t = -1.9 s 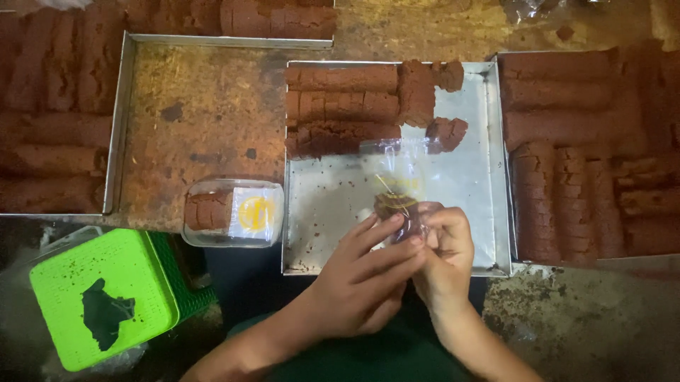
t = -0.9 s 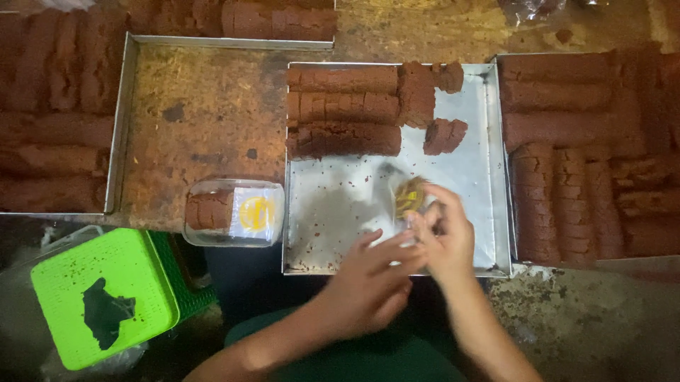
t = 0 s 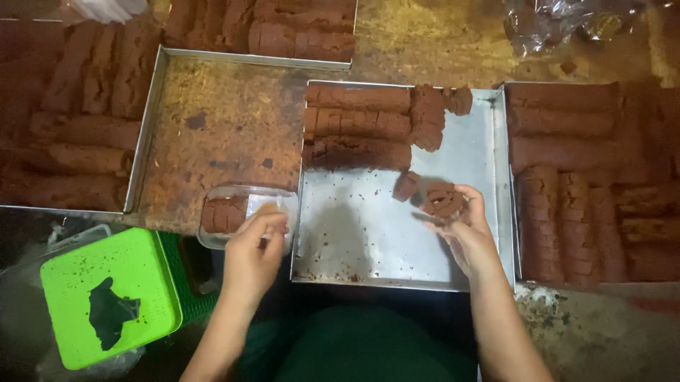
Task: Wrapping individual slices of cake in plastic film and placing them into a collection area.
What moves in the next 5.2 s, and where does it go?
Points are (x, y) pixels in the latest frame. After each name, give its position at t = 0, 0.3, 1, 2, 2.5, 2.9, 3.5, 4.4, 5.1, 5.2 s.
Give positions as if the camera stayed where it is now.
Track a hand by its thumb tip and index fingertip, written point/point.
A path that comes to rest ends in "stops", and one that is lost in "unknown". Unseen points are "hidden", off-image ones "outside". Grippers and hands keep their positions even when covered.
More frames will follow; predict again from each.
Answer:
chocolate cake slice: (442, 201) (402, 238) (394, 225) hidden hidden hidden hidden hidden hidden hidden
clear plastic wrapper: (268, 214) (356, 213) (392, 218) hidden hidden hidden hidden hidden hidden hidden
chocolate cake slice: (406, 186) (406, 186) (406, 186) (401, 196) (383, 217) hidden hidden hidden hidden hidden
clear plastic wrapper: hidden (268, 216) (268, 216) (331, 200) (376, 201) hidden hidden hidden hidden hidden
chocolate cake slice: (427, 138) (427, 138) (427, 138) (427, 138) (427, 138) (427, 138) (416, 158) (370, 203) hidden hidden
clear plastic wrapper: hidden hidden hidden (268, 217) (268, 217) (268, 212) (305, 194) (360, 190) hidden hidden
clear plastic wrapper: hidden hidden hidden hidden hidden hidden hidden (267, 217) (271, 206) (272, 203)
left hand: (288, 227)/(294, 216) (361, 251)/(377, 220) (415, 291)/(412, 291) (331, 245)/(348, 210) (397, 252)/(402, 241) (293, 224)/(288, 216) (306, 226)/(319, 203) (381, 246)/(395, 227) (286, 230)/(290, 226) (278, 235)/(283, 229)
right hand: (439, 225)/(453, 188) (396, 252)/(427, 230) (404, 241)/(425, 221) (405, 205)/(422, 179) (391, 248)/(416, 195) (580, 139)/(636, 117) (415, 174)/(434, 148) (386, 217)/(375, 186) (458, 105)/(438, 82) (463, 106)/(451, 93)

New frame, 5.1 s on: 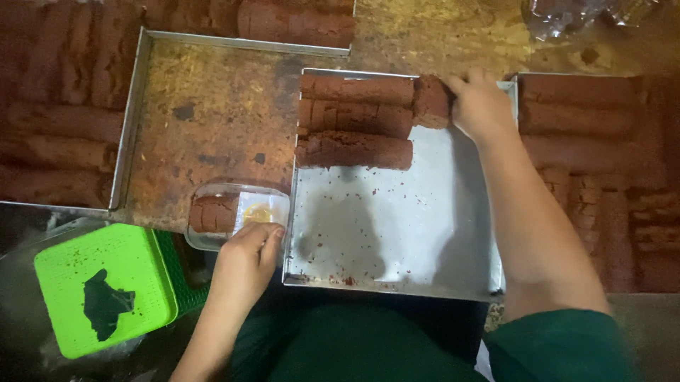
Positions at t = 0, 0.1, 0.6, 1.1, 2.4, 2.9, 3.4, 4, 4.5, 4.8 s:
chocolate cake slice: (455, 93) (459, 96) (405, 197) (385, 235) hidden hidden hidden hidden hidden hidden
clear plastic wrapper: (258, 215) (259, 212) (295, 203) (319, 218) hidden hidden hidden hidden hidden hidden
chocolate cake slice: (430, 98) (430, 98) (430, 98) (430, 98) (420, 102) (403, 225) (419, 224) (413, 228) (408, 230) (420, 225)
clear plastic wrapper: hidden hidden hidden (256, 218) (256, 212) (257, 209) (278, 211) (302, 219) stops
left hand: (277, 236)/(281, 230) (268, 240)/(273, 234) (317, 235)/(322, 228) (344, 253)/(356, 226) (267, 236)/(269, 241) (274, 221)/(285, 215) (307, 242)/(310, 240) (310, 246)/(312, 244) (308, 249)/(310, 248) (305, 251)/(308, 249)
right hand: (466, 102)/(446, 76) (471, 102)/(459, 87) (415, 204)/(409, 175) (385, 248)/(402, 228) (409, 98)/(408, 78) (391, 234)/(397, 213) (428, 210)/(430, 197) (414, 238)/(416, 206) (406, 246)/(406, 210) (415, 236)/(423, 210)

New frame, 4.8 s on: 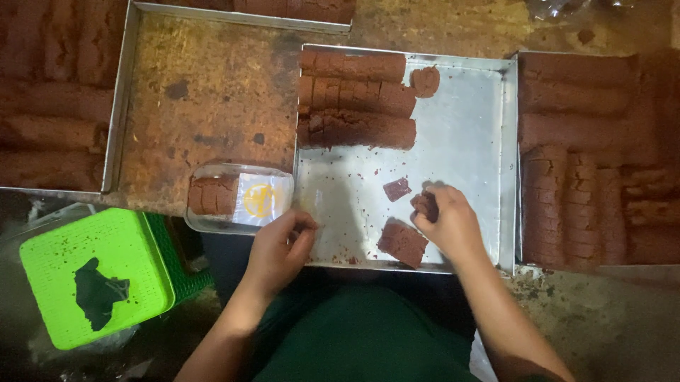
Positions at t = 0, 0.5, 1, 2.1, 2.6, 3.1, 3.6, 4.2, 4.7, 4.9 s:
chocolate cake slice: (424, 204) (400, 183) (416, 204) (388, 240) (378, 232) (393, 200) (413, 224) hidden hidden hidden
clear plastic wrapper: (308, 202) (312, 203) (310, 206) (361, 196) (359, 195) (392, 186) (411, 216) hidden hidden hidden
chocolate cake slice: (412, 246) (412, 246) (412, 246) (412, 246) (412, 246) (412, 246) (412, 246) (412, 246) (418, 209) (444, 187)
left hand: (311, 231)/(314, 228) (315, 232)/(319, 232) (312, 232)/(316, 231) (371, 246)/(388, 206) (369, 235)/(380, 202) (399, 237)/(398, 253) (410, 281)/(437, 263) (272, 213)/(269, 214) (278, 220)/(278, 220) (278, 215)/(280, 214)
right hand: (419, 216)/(426, 190) (404, 197)/(392, 187) (419, 224)/(409, 195) (386, 252)/(388, 245) (386, 257)/(385, 230) (393, 232)/(403, 229) (430, 219)/(429, 210) (593, 126)/(591, 127) (435, 213)/(429, 193) (457, 197)/(454, 177)

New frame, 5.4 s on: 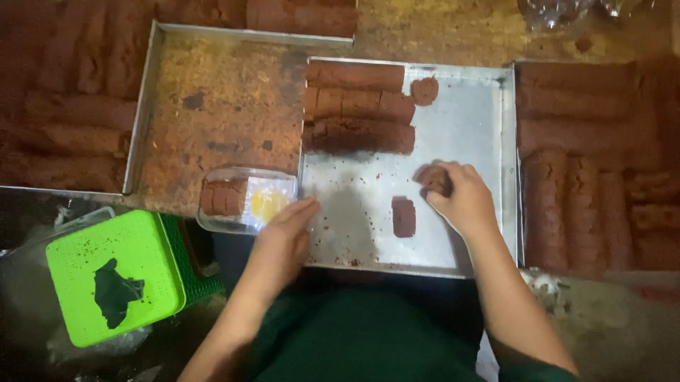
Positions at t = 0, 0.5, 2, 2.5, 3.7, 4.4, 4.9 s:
chocolate cake slice: (435, 180) (391, 222) (402, 226) hidden hidden hidden hidden
clear plastic wrapper: (303, 193) (353, 191) (395, 213) hidden hidden hidden hidden
chocolate cake slice: (404, 216) hidden hidden (408, 208) (383, 233) (388, 198) hidden
clear plastic wrapper: (268, 204) (268, 204) (268, 204) (272, 193) (358, 193) (390, 207) hidden
left hand: (304, 230)/(319, 206) (364, 236)/(380, 200) (392, 271)/(416, 261) (288, 217)/(282, 216) (360, 240)/(373, 207) (392, 261)/(408, 253) (286, 225)/(282, 224)
right hand: (429, 196)/(436, 168) (386, 240)/(386, 205) (413, 228)/(415, 200) (396, 219)/(434, 183) (367, 249)/(366, 224) (403, 217)/(409, 192) (444, 112)/(432, 83)

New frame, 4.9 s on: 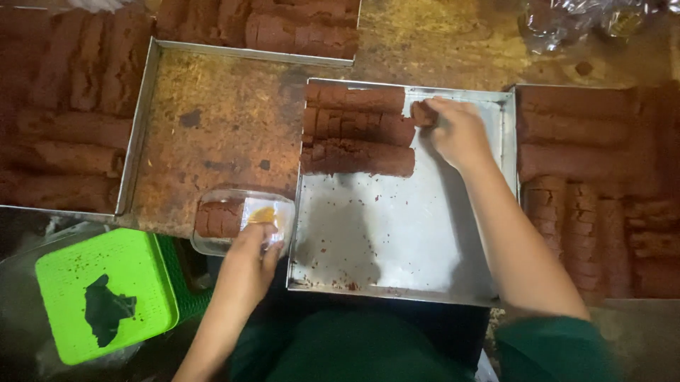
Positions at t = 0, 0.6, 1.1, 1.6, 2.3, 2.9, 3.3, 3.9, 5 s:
chocolate cake slice: (424, 112) (355, 208) (392, 233) hidden hidden hidden hidden hidden hidden
clear plastic wrapper: (263, 218) (309, 201) (384, 230) hidden hidden hidden hidden hidden hidden
chocolate cake slice: (408, 161) (408, 161) (408, 161) (404, 182) (362, 248) hidden hidden hidden hidden
clear plastic wrapper: hidden hidden (261, 226) (264, 224) (328, 219) hidden hidden hidden hidden
chocolate cake slice: hidden hidden hidden (393, 160) (393, 160) (398, 159) (416, 186) (342, 258) hidden
clear plastic wrapper: hidden hidden hidden hidden (262, 228) (263, 222) (262, 223) (316, 223) hidden
chocolate cake slice: hidden hidden hidden hidden hidden hidden (379, 157) (379, 157) (404, 170)
left hand: (281, 247)/(276, 246) (305, 238)/(317, 209) (342, 274)/(358, 256) (282, 247)/(281, 247) (340, 257)/(352, 233) (277, 254)/(279, 248) (284, 247)/(287, 241) (327, 262)/(333, 229) (284, 253)/(287, 234)
right hand: (441, 131)/(429, 103) (347, 221)/(365, 186) (401, 223)/(399, 206) (410, 192)/(409, 175) (355, 265)/(357, 235) (418, 176)/(403, 145) (411, 196)/(418, 184) (338, 275)/(330, 246) (401, 177)/(402, 151)

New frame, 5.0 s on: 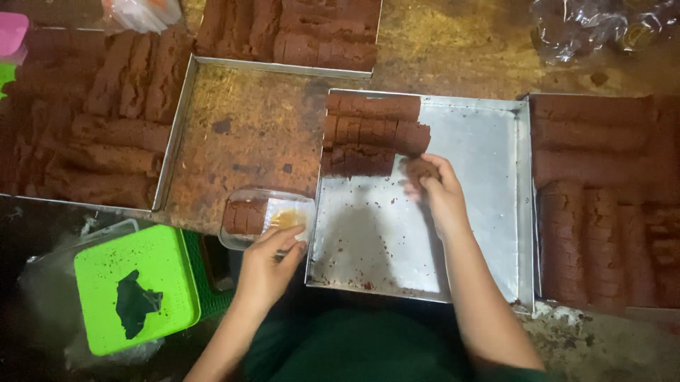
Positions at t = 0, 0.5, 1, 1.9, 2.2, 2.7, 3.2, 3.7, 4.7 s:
chocolate cake slice: (421, 172) (387, 241) (388, 233) hidden hidden hidden hidden hidden hidden
clear plastic wrapper: (286, 219) (350, 215) (385, 225) hidden hidden hidden hidden hidden hidden
chocolate cake slice: (387, 161) (387, 161) (387, 161) (394, 192) (358, 244) hidden hidden hidden hidden
clear plastic wrapper: hidden (283, 222) (283, 222) (281, 215) (327, 201) hidden hidden hidden hidden
chocolate cake slice: hidden hidden hidden (371, 157) (371, 157) (371, 157) (385, 194) (359, 217) hidden
clear plastic wrapper: hidden hidden hidden hidden (280, 219) (281, 216) (281, 216) (340, 198) hidden
chocolate cake slice: hidden hidden hidden hidden hidden hidden (362, 159) (362, 159) (430, 181)
left hand: (305, 248)/(308, 231) (371, 256)/(382, 228) (382, 279)/(400, 263) (308, 234)/(320, 221) (341, 239)/(355, 215) (304, 235)/(312, 226) (305, 244)/(312, 229) (360, 254)/(372, 232) (311, 243)/(316, 230)
right hand: (418, 180)/(419, 155) (373, 257)/(378, 206) (392, 237)/(400, 216) (386, 205)/(394, 186) (355, 254)/(349, 231) (467, 175)/(504, 155) (378, 207)/(386, 190) (372, 236)/(376, 198) (434, 180)/(432, 178)

